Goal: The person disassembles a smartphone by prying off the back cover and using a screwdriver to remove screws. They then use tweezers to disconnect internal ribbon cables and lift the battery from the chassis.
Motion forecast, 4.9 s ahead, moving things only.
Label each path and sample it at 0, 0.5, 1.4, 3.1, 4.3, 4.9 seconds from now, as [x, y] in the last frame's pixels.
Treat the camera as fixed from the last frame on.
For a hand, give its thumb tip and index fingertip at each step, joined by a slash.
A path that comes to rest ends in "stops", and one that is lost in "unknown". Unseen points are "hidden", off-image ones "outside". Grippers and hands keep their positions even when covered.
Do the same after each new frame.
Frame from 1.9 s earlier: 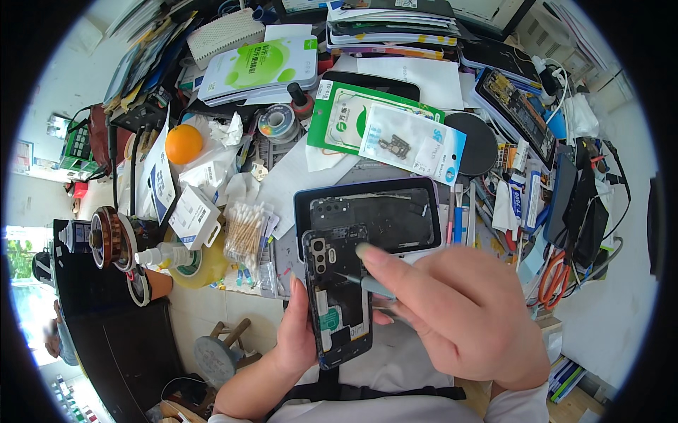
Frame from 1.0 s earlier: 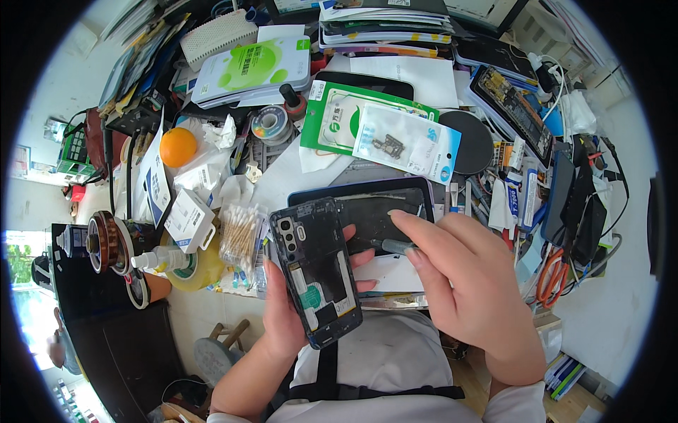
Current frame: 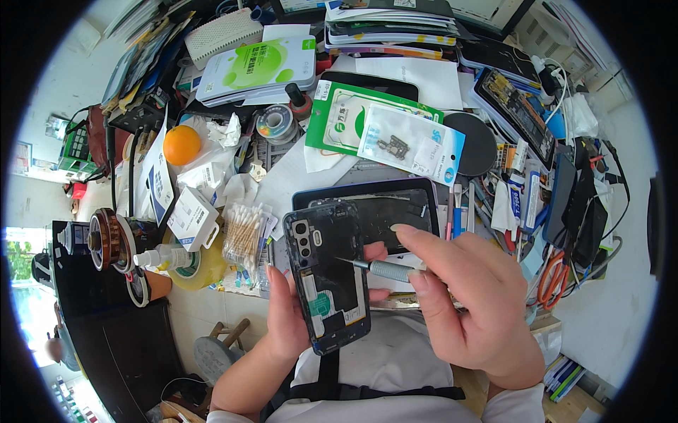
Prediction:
gray precision screwdriver: [392, 271] [376, 281] [389, 282] [413, 258] [396, 272] [400, 271]
left hand: [255, 260]/[356, 230] [274, 267]/[354, 244] [278, 265]/[357, 238] [266, 249]/[348, 219] [264, 265]/[346, 236] [268, 261]/[348, 232]
right hand: [424, 273]/[405, 233] [394, 307]/[379, 236] [413, 296]/[395, 251] [440, 262]/[427, 221] [416, 289]/[399, 238] [422, 283]/[404, 237]

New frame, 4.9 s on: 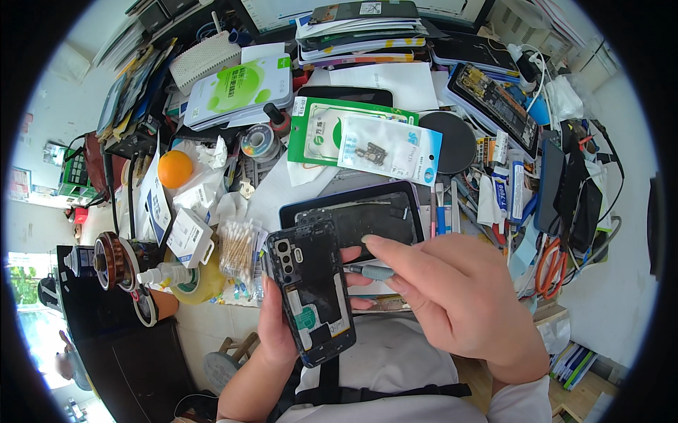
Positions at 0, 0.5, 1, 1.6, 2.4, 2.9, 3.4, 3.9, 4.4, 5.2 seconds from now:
gray precision screwdriver: [377, 273] [386, 247] [392, 242] [394, 251] [382, 258] [385, 262] [383, 260] [390, 250] [392, 252] [383, 249]
left hand: [257, 272]/[334, 240] [259, 260]/[330, 223] [257, 259]/[335, 227] [255, 271]/[338, 237] [261, 279]/[337, 246] [258, 278]/[341, 251] [261, 275]/[337, 246] [261, 273]/[333, 236] [261, 277]/[335, 237] [255, 277]/[329, 244]
right hand: [402, 283]/[377, 240] [409, 251]/[388, 218] [422, 249]/[404, 207] [426, 252]/[408, 211] [398, 276]/[377, 216] [410, 277]/[386, 225] [414, 274]/[387, 232] [418, 260]/[395, 220] [422, 262]/[400, 220] [401, 264]/[380, 212]

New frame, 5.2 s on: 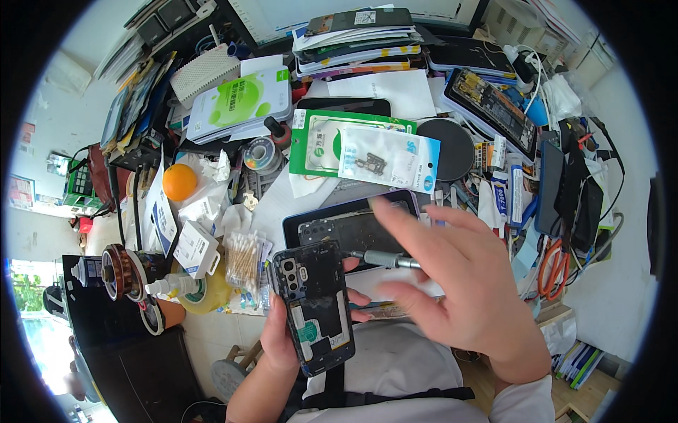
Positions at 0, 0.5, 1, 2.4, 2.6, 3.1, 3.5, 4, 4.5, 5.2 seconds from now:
gray precision screwdriver: [382, 259] [381, 259] [384, 260] [381, 258] [385, 261] [369, 263] [376, 264] [382, 267] [378, 267] [382, 261]
left hand: [261, 287]/[332, 254] [265, 289]/[333, 251] [271, 289]/[336, 254] [262, 285]/[341, 250] [272, 293]/[340, 248] [277, 293]/[344, 261] [277, 297]/[344, 264] [278, 295]/[342, 262] [277, 294]/[341, 263] [269, 286]/[341, 258]
right hand: [401, 272]/[378, 224] [404, 281]/[383, 221] [407, 275]/[386, 225] [416, 264]/[395, 224] [420, 258]/[395, 224] [390, 279]/[359, 226] [390, 291]/[369, 224] [394, 290]/[377, 222] [395, 292]/[375, 227] [410, 273]/[386, 230]

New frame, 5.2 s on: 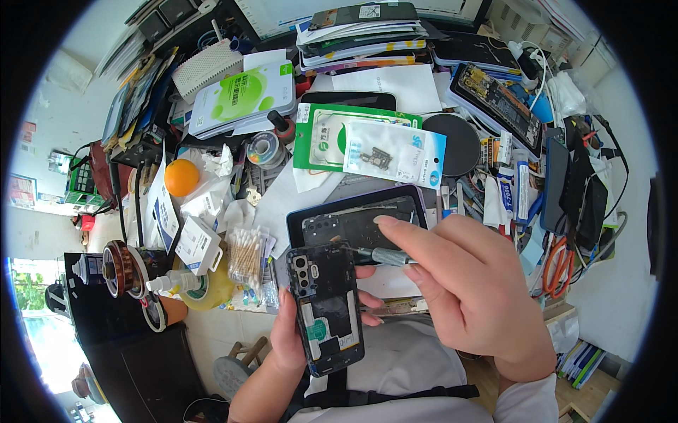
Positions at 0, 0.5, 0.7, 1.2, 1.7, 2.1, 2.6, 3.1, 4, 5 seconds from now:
black smartphone with back cover removed: [325, 309] [323, 283] [323, 283] [333, 303] [340, 312] [340, 316] [340, 317] [338, 313] [340, 314] [347, 319]
gray precision screwdriver: [389, 257] [390, 250] [392, 251] [382, 260] [363, 261] [370, 264] [378, 268] [378, 265] [369, 280] [380, 283]
left hand: [272, 283]/[346, 253] [275, 258]/[340, 226] [273, 260]/[340, 231] [286, 288]/[334, 235] [275, 284]/[353, 251] [269, 290]/[353, 250] [277, 289]/[358, 256] [271, 283]/[355, 255] [295, 294]/[342, 240] [287, 293]/[358, 251]
right hand: [418, 269]/[393, 224] [414, 258]/[391, 226] [421, 262]/[397, 220] [413, 270]/[392, 215] [395, 276]/[359, 216] [398, 284]/[359, 233] [406, 281]/[372, 232] [421, 279]/[379, 243] [409, 289]/[367, 247] [407, 305]/[378, 249]

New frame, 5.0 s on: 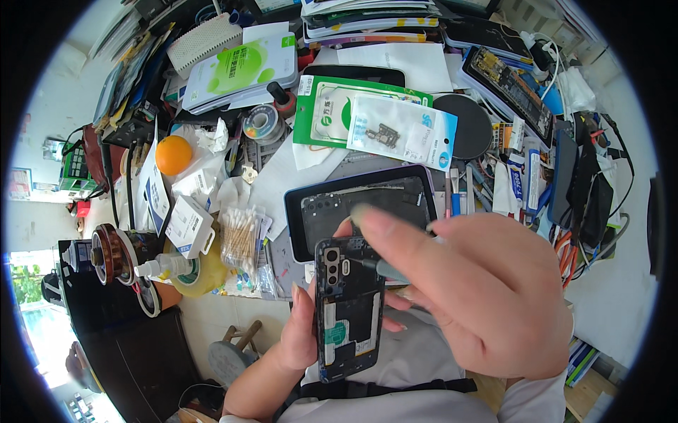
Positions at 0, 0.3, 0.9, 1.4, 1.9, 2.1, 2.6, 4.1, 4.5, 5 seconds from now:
black smartphone with back cover removed: [350, 309] [351, 309] [350, 309] [349, 307] [340, 302] [346, 303] [347, 307] [314, 281] [323, 270] [334, 298]
gray precision screwdriver: [392, 271] [402, 275] [392, 277] [400, 271] [399, 266] [373, 286] [352, 277] [394, 223] [396, 233] [370, 256]
left hand: [285, 279]/[362, 234] [243, 287]/[360, 246] [290, 289]/[343, 223] [286, 285]/[339, 223] [277, 277]/[330, 217] [282, 271]/[340, 217] [302, 268]/[338, 225] [245, 257]/[286, 199] [264, 237]/[304, 190] [256, 268]/[347, 230]
right hand: [420, 295]/[393, 232] [415, 291]/[394, 225] [405, 318]/[389, 244] [429, 293]/[400, 253] [429, 282]/[404, 236] [409, 302]/[372, 258] [385, 299]/[354, 233] [427, 235]/[397, 189] [428, 244]/[396, 201] [418, 263]/[387, 210]

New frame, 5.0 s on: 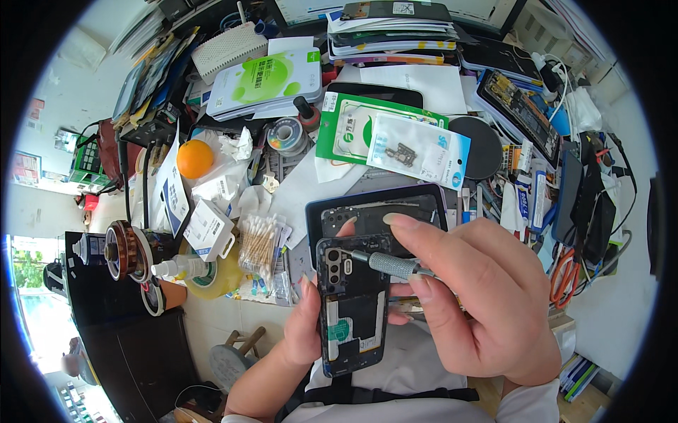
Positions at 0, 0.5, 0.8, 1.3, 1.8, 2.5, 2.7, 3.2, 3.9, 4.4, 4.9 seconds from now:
black smartphone with back cover removed: [353, 305] [359, 313] [360, 315] [365, 319] [366, 319] [366, 318] [361, 315] [334, 242] [370, 245] stops
gray precision screwdriver: [393, 265] [392, 263] [399, 263] [392, 268] [403, 270] [403, 269] [415, 272] [452, 225] hidden hidden hidden
left hand: [280, 274]/[368, 242] [320, 281]/[353, 238] [321, 281]/[356, 240] [319, 280]/[390, 259] [306, 276]/[386, 264] [319, 278]/[384, 264] [310, 274]/[381, 259] [343, 279]/[320, 202] [364, 274]/[362, 203] [367, 276]/[362, 204] [366, 277]/[357, 203]
right hand: [433, 274]/[411, 226] [419, 276]/[395, 200] [419, 289]/[403, 205] [422, 303]/[400, 231] [425, 301]/[404, 240] [433, 283]/[407, 235] [448, 287]/[420, 246] [477, 234]/[464, 202] [442, 232]/[438, 228] [429, 251]/[425, 243] [422, 254]/[417, 241]

